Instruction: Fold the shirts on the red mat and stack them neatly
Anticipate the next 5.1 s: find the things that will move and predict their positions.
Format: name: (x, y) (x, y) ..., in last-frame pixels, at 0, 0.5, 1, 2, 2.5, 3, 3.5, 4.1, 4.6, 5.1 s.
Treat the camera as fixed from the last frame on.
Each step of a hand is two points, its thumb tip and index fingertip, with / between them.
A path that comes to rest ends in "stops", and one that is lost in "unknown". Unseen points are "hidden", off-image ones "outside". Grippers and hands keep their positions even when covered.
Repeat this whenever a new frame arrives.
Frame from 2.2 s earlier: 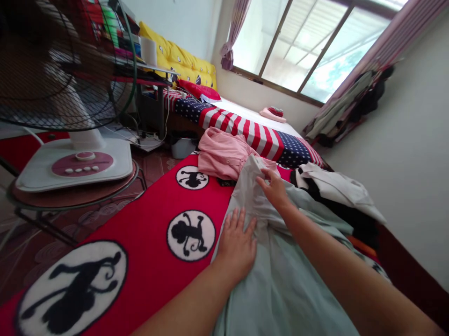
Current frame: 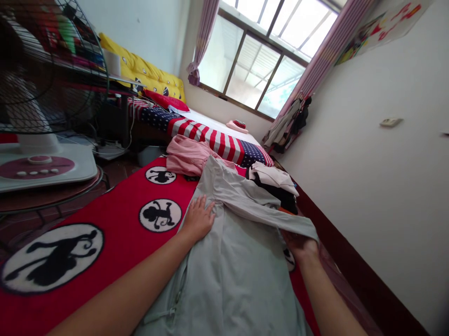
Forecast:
pale grey-green zip jacket: (239, 257) (234, 240) (228, 226) (230, 230) (234, 229) (233, 226) (232, 225) (230, 226) (227, 229) (225, 227)
left hand: (213, 215)/(214, 202) (239, 210)/(241, 203) (210, 175)/(215, 175) (209, 190)/(210, 185) (251, 207)/(256, 200) (242, 193)/(239, 194) (246, 200)/(243, 198) (246, 184)/(243, 181) (230, 198)/(234, 197) (229, 199)/(230, 195)

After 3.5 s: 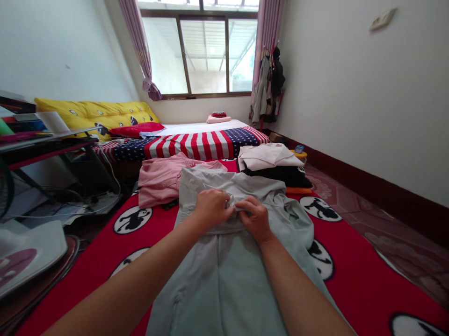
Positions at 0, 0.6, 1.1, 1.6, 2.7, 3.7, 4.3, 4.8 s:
pale grey-green zip jacket: (228, 247) (228, 247) (230, 247) (227, 245) (223, 235) (229, 240) (230, 246) (243, 265)
left hand: (234, 206)/(230, 205) (225, 187)/(224, 183) (220, 207)/(226, 204) (218, 210)/(220, 203) (199, 195)/(195, 183) (201, 197)/(196, 186) (212, 227)/(205, 212) (203, 221)/(204, 213)
right hand: (242, 209)/(233, 206) (248, 201)/(248, 197) (256, 204)/(257, 193) (228, 213)/(231, 202) (218, 189)/(221, 183) (206, 214)/(211, 199) (216, 211)/(215, 198) (301, 228)/(310, 226)

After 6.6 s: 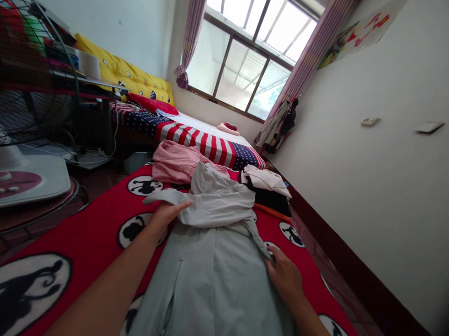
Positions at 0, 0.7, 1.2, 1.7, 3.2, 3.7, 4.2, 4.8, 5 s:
pale grey-green zip jacket: (214, 250) (214, 239) (209, 240) (211, 271) (205, 249) (203, 238) (205, 235) stops
left hand: (189, 200)/(184, 195) (160, 193)/(156, 192) (149, 192)/(147, 191) (189, 214)/(180, 211) (169, 164)/(169, 165) unknown
right hand: (269, 259)/(267, 247) (252, 203)/(253, 198) (229, 197)/(236, 186) outside/(297, 318) (231, 272)/(228, 270) (213, 215)/(214, 208) (222, 211)/(220, 210) (237, 204)/(236, 204) (235, 206)/(237, 206)

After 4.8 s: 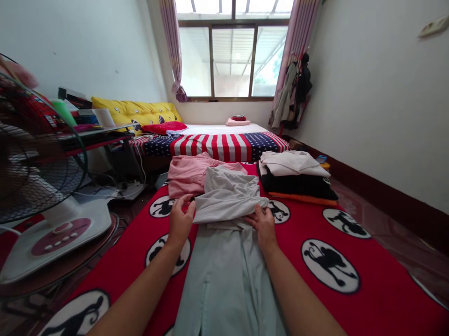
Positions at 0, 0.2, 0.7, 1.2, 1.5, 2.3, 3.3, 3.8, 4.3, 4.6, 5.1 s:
pale grey-green zip jacket: (228, 245) (227, 243) (235, 245) (239, 244) (236, 243) (238, 247) (239, 255) (239, 250) (237, 247) (233, 245) (237, 246)
left hand: (196, 202)/(197, 197) (199, 211)/(198, 205) (226, 210)/(228, 199) (231, 220)/(234, 213) (215, 207)/(214, 207) (236, 213)/(244, 209) (264, 204)/(269, 198) (252, 213)/(252, 208) (234, 205)/(234, 196) (207, 198)/(208, 195) (216, 209)/(216, 199)
right hand: (256, 203)/(256, 202) (255, 205)/(258, 204) (291, 166)/(292, 161) (301, 181)/(301, 176) (293, 171)/(297, 166) (304, 205)/(306, 195) (274, 206)/(274, 201) (298, 163)/(303, 162) (282, 177)/(285, 176) (233, 190)/(235, 192) (258, 219)/(259, 208)

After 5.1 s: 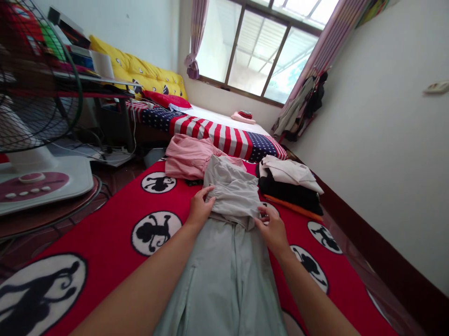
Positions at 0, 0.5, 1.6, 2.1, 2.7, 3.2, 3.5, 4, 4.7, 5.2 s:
pale grey-green zip jacket: (228, 238) (231, 238) (225, 230) (227, 235) (225, 234) (227, 237) (225, 247) (224, 286) (224, 273) (224, 282)
left hand: (214, 198)/(215, 188) (229, 209)/(232, 206) (217, 202)/(217, 195) (198, 195)/(199, 189) (207, 197)/(213, 192) (219, 206)/(222, 198) (202, 214)/(209, 202) (160, 294)/(182, 263) (216, 304)/(216, 295) (178, 298)/(194, 296)
right hand: (254, 217)/(257, 207) (252, 200)/(253, 202) (220, 185)/(218, 184) (214, 205)/(214, 204) (218, 205)/(213, 205) (234, 207)/(234, 196) (258, 229)/(259, 212) (281, 322)/(275, 277) (239, 298)/(244, 291) (253, 322)/(237, 317)

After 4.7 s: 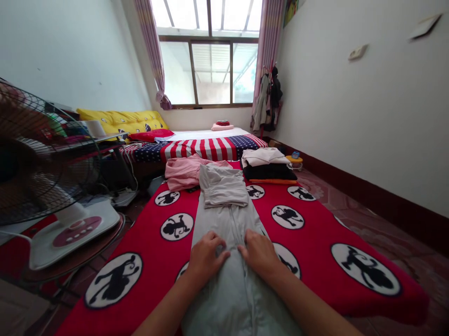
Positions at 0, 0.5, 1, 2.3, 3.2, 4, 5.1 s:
pale grey-green zip jacket: (228, 233) (227, 236) (229, 235) (226, 225) (226, 221) (226, 225) (222, 222)
left hand: (226, 250)/(226, 247) (201, 253)/(211, 249) (182, 253)/(202, 241) (211, 212)/(213, 217) (207, 196)/(207, 199) (199, 206)/(192, 198) (202, 266)/(195, 256)
right hand: (242, 244)/(245, 241) (250, 249)/(241, 252) (281, 246)/(262, 236) (241, 205)/(241, 206) unknown

